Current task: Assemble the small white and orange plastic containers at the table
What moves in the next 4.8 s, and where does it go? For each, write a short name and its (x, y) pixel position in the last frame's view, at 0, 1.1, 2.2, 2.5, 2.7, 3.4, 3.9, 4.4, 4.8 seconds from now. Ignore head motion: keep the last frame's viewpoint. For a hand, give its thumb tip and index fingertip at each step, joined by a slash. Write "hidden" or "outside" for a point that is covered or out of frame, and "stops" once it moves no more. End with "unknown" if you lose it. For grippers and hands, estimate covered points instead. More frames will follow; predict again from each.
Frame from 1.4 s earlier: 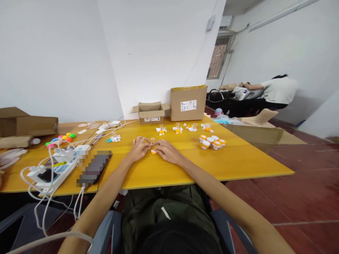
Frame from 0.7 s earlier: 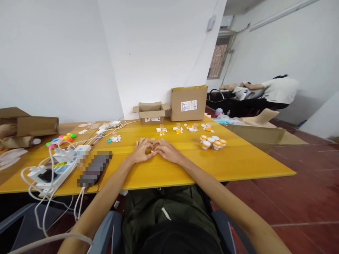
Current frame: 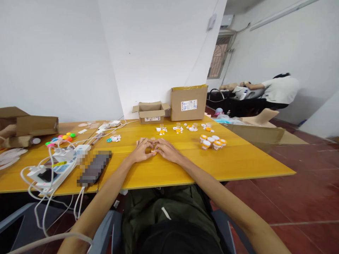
left hand: (155, 154)/(154, 152) (155, 155)/(156, 150) (150, 146)/(152, 149) (152, 147)/(153, 150) (152, 147)/(153, 150) stops

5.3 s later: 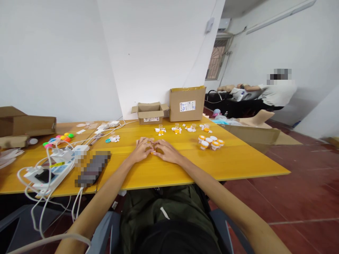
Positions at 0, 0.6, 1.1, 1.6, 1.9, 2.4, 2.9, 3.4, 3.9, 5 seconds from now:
right hand: (152, 154)/(152, 153) (152, 154)/(152, 153) (152, 155)/(152, 153) (152, 154)/(152, 153) (152, 154)/(152, 153) (152, 154)/(152, 153) (152, 154)/(152, 153) (152, 154)/(152, 153) (152, 154)/(152, 152) (158, 146)/(158, 147)

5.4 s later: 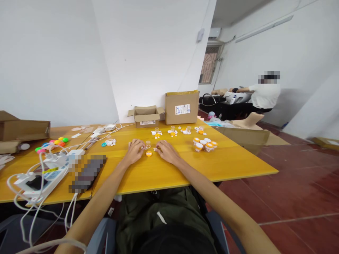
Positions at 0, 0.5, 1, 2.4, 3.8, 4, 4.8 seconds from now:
small white plastic cup: hidden hidden hidden (137, 145) (152, 145) (152, 145) (152, 148)
left hand: (143, 148)/(145, 150) (143, 148)/(146, 150) (138, 148)/(143, 147) (138, 146)/(140, 143) (152, 158)/(149, 151) (151, 156)/(150, 150) (152, 157)/(151, 148)
right hand: (155, 150)/(155, 150) (154, 150)/(154, 151) (154, 151)/(152, 150) (149, 156)/(147, 154) (153, 147)/(152, 148) stops

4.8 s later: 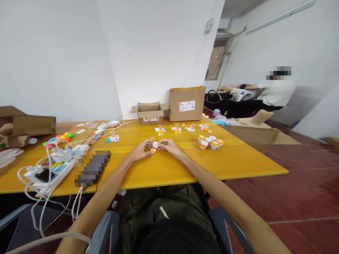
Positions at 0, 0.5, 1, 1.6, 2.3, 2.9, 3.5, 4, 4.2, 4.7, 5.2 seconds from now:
orange and white round cap: (153, 150) (153, 150) (153, 150) (153, 150) (152, 151) (153, 150) (153, 151) (153, 150) (152, 151) (149, 150) (143, 144)
small white plastic cup: (155, 145) (155, 144) (156, 144) (153, 147) (152, 149) (153, 148) (153, 148) (153, 149) (153, 149) (149, 148) (143, 142)
left hand: (155, 153)/(154, 145) (155, 153)/(154, 143) (155, 154)/(154, 141) (155, 154)/(154, 143) (155, 154)/(154, 143) (155, 154)/(154, 144) (155, 153)/(154, 145) (155, 152)/(154, 146) (154, 152)/(154, 146) (150, 152)/(152, 149) (143, 145)/(145, 143)
right hand: (155, 145)/(155, 146) (155, 145)/(155, 145) (155, 145)/(155, 146) (152, 148)/(152, 150) (151, 151)/(149, 152) (152, 152)/(150, 152) (152, 151)/(151, 151) (152, 151)/(150, 150) (155, 146)/(153, 146) (157, 147)/(155, 147) (157, 147)/(156, 147)

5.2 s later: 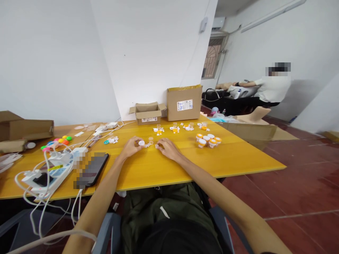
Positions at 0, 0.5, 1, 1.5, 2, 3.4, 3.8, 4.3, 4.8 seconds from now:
left hand: (142, 146)/(144, 143) (143, 148)/(143, 144) (146, 148)/(147, 148) (149, 148)/(150, 148) (151, 147)/(153, 148) (150, 145)/(151, 146) (151, 147)/(154, 144) stops

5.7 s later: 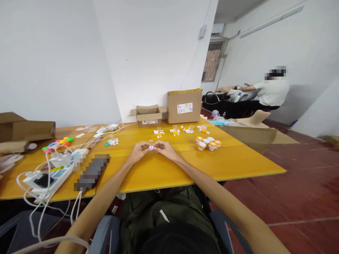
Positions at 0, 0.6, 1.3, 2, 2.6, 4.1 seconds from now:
left hand: (152, 148)/(153, 147) (152, 149)/(153, 148) (151, 148)/(151, 149) (147, 143)/(149, 144) (148, 144)/(148, 145) (152, 149)/(154, 144)

